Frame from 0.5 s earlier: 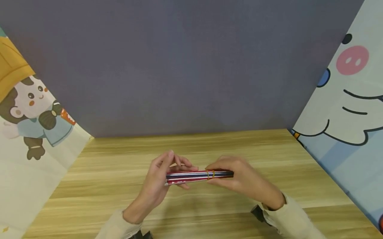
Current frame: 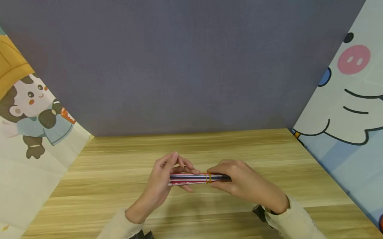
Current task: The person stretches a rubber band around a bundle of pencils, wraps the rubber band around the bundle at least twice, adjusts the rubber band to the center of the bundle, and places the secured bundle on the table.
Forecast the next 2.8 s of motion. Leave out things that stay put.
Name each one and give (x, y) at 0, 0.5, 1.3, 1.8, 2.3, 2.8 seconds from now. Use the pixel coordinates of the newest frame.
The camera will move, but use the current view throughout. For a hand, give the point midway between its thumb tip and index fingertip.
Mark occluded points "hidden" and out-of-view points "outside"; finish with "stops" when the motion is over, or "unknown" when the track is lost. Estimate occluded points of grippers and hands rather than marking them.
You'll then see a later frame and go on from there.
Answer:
left hand: (182, 164) (183, 164) (196, 170) (192, 177) (187, 181) (185, 186)
right hand: (207, 185) (204, 185) (208, 179) (214, 180) (215, 182) (216, 185)

